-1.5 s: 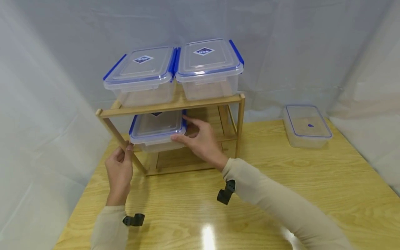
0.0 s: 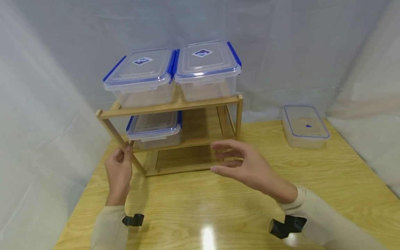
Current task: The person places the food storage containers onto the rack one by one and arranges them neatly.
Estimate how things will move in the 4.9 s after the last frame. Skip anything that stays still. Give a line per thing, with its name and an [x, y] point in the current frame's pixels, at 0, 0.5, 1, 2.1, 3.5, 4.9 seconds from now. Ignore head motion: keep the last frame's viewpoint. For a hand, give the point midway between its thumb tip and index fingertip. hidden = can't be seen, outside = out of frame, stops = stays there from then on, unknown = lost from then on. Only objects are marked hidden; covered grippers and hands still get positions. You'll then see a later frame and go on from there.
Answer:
clear food container with thin blue rim and blue vent: [305, 126] [305, 126] [305, 126] [305, 126] [293, 128] [288, 132]
right hand: [207, 156] [259, 148] [296, 136] [314, 123] [301, 130] [298, 135]

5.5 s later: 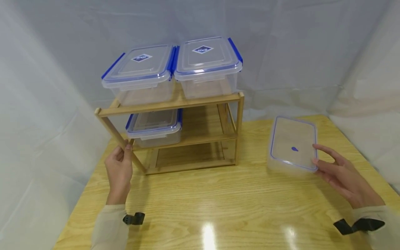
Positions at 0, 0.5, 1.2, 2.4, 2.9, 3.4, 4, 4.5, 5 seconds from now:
clear food container with thin blue rim and blue vent: [292, 147] [284, 167] [266, 183] [224, 175] [217, 157] [214, 147] [213, 138] [211, 131] [208, 126]
right hand: [306, 153] [301, 172] [286, 187] [246, 175] [236, 159] [232, 149] [227, 141] [226, 133] [224, 142]

